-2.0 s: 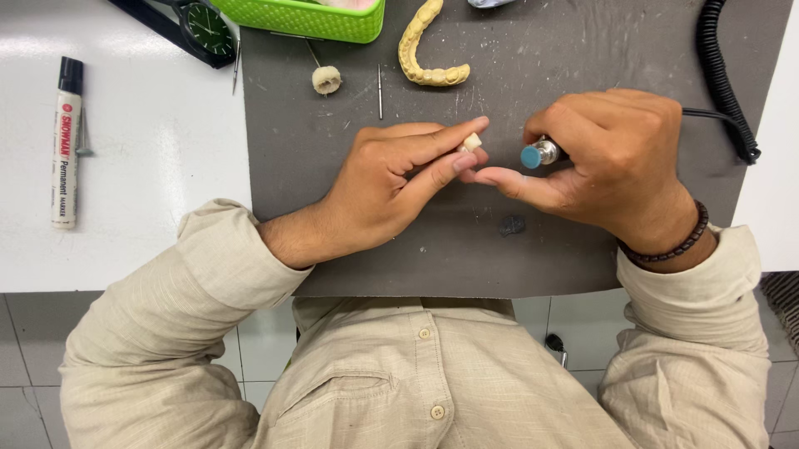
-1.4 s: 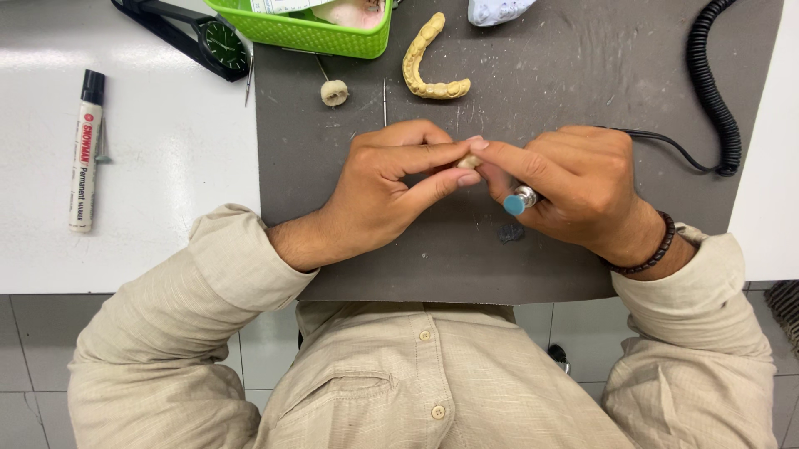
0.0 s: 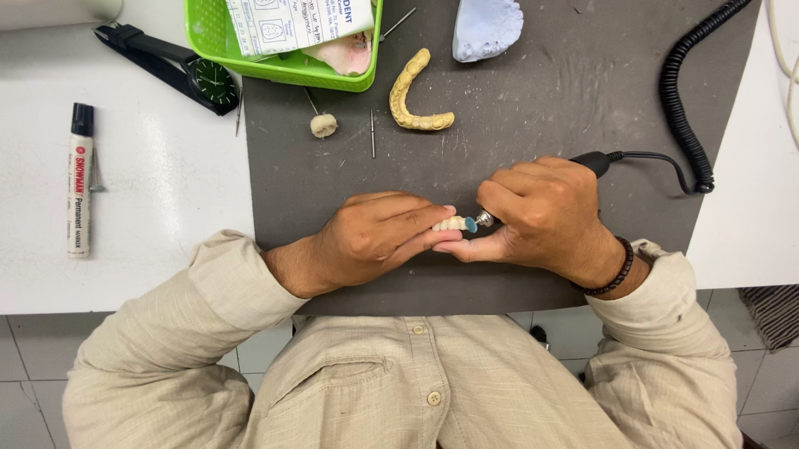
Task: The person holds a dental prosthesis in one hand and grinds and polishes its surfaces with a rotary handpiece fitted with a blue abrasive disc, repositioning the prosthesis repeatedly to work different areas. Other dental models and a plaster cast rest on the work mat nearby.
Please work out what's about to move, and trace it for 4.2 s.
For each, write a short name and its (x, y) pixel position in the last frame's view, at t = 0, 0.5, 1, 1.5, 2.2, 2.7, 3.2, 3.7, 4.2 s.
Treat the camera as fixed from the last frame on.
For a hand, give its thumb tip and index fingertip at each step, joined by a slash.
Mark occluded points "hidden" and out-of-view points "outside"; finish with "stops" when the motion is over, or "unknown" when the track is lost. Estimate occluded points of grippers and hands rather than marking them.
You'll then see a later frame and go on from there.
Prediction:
black rotary handpiece with blue disc: (487, 218) (482, 220) (485, 218) (484, 216) (485, 215) (488, 209) (539, 201) (521, 239) (509, 248)
left hand: (448, 240)/(449, 212) (450, 242)/(449, 210) (452, 245)/(455, 212) (450, 246)/(454, 212) (451, 245)/(452, 215) (452, 243)/(451, 213) (454, 239)/(453, 211) (451, 232)/(453, 203) (450, 235)/(468, 211)
right hand: (434, 243)/(506, 215) (435, 240)/(504, 218) (439, 239)/(508, 217) (436, 237)/(509, 217) (437, 240)/(509, 215) (437, 238)/(511, 209) (482, 197)/(520, 195) (468, 215)/(475, 202) (468, 226)/(458, 210)

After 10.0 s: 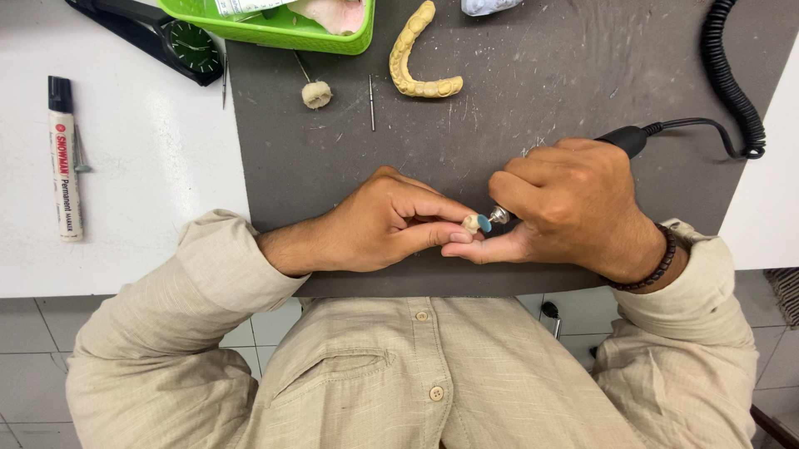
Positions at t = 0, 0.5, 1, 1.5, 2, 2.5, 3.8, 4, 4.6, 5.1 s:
white dental bridge prosthesis: (471, 223) (471, 220) (471, 219) (470, 216) (470, 213) (472, 204) (469, 185) stops
black rotary handpiece with blue disc: (501, 215) (502, 212) (496, 216) (500, 209) (502, 201) (520, 178) (511, 168) (508, 171) (508, 172) (502, 178)
left hand: (461, 239)/(475, 227) (460, 235)/(476, 221) (460, 234)/(473, 222) (461, 232)/(472, 220) (459, 231)/(470, 219) (457, 218)/(479, 204) (459, 199)/(476, 169) (457, 197)/(472, 170) stops
right hand: (453, 252)/(532, 211) (454, 251)/(535, 209) (450, 251)/(532, 212) (450, 249)/(533, 208) (451, 248)/(534, 201) (466, 234)/(553, 180) (466, 174)/(537, 167) (458, 179)/(537, 170) (459, 188)/(539, 172) (456, 180)/(534, 174)

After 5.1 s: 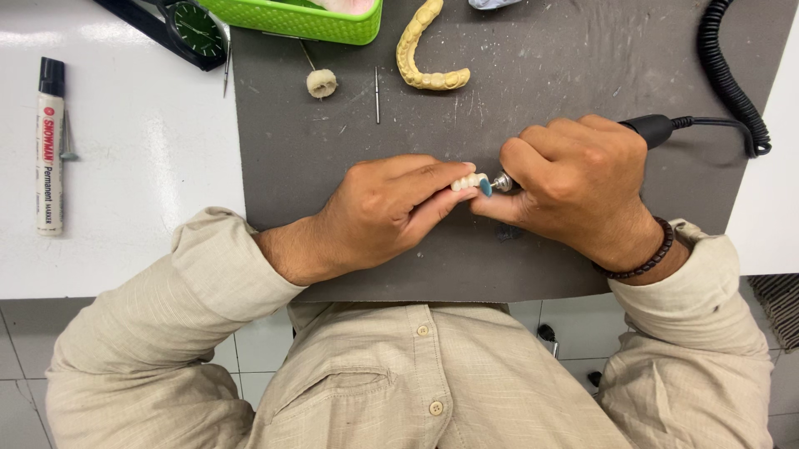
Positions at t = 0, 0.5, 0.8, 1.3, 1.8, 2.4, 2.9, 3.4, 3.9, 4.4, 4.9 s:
black rotary handpiece with blue disc: (504, 182) (507, 180) (505, 179) (504, 177) (506, 179) (520, 169) (512, 173) (514, 173) (519, 173) (510, 179) (513, 175)
right hand: (457, 185)/(537, 176) (460, 181)/(541, 178) (459, 181)/(540, 178) (459, 189)/(538, 175) (461, 191)/(540, 177) (462, 184)/(556, 172) (463, 193)/(550, 176) (463, 185)/(550, 175) (463, 187)/(553, 175) (461, 192)/(547, 181) (461, 186)/(553, 178)

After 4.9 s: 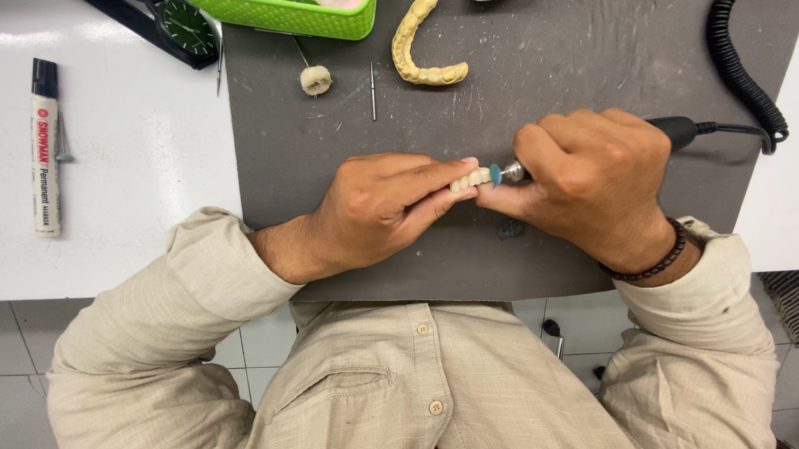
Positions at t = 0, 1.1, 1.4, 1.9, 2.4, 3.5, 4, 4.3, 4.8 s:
black rotary handpiece with blue disc: (514, 171) (515, 176) (515, 173) (507, 179) (565, 158) (514, 172) (513, 174) (510, 178) (544, 166)
left hand: (465, 199)/(475, 163) (465, 193)/(474, 163) (466, 194)/(474, 162) (465, 196)/(471, 162) (462, 186)/(480, 154) (460, 196)/(474, 165) (459, 197)/(474, 166) (461, 197)/(473, 167) (456, 182)/(464, 149)
right hand: (462, 182)/(556, 174) (462, 181)/(552, 177) (460, 183)/(552, 175) (459, 190)/(546, 179) (512, 145)/(561, 152) (464, 208)/(540, 176) (464, 209)/(540, 178) (462, 207)/(536, 180) (471, 192)/(547, 164)

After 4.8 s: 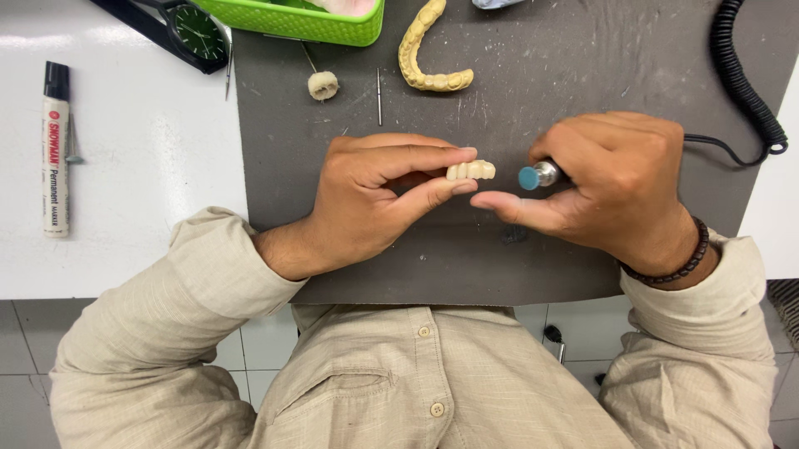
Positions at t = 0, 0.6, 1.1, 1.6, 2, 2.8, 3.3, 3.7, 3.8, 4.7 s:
white dental bridge prosthesis: (471, 171) (471, 181) (468, 185) (469, 186) (468, 186) (470, 178) (479, 216) stops
black rotary handpiece with blue disc: (547, 172) (520, 177) (507, 176) (507, 173) (506, 179) (548, 221) (521, 206) (514, 218) (519, 211) (514, 220)
left hand: (460, 187)/(468, 154) (461, 196)/(466, 167) (462, 200)/(469, 172) (459, 201)/(470, 174) (459, 201)/(471, 174) (462, 189)/(479, 167) (466, 224)/(487, 211) (467, 229)/(488, 214) stops
right hand: (474, 197)/(551, 169) (479, 182)/(525, 174) (475, 185)/(537, 176) (476, 189)/(538, 173) (476, 189)/(534, 176) (482, 185)/(501, 166) (452, 232)/(536, 196) (456, 240)/(548, 212) (457, 240)/(552, 208) (457, 239)/(552, 215)

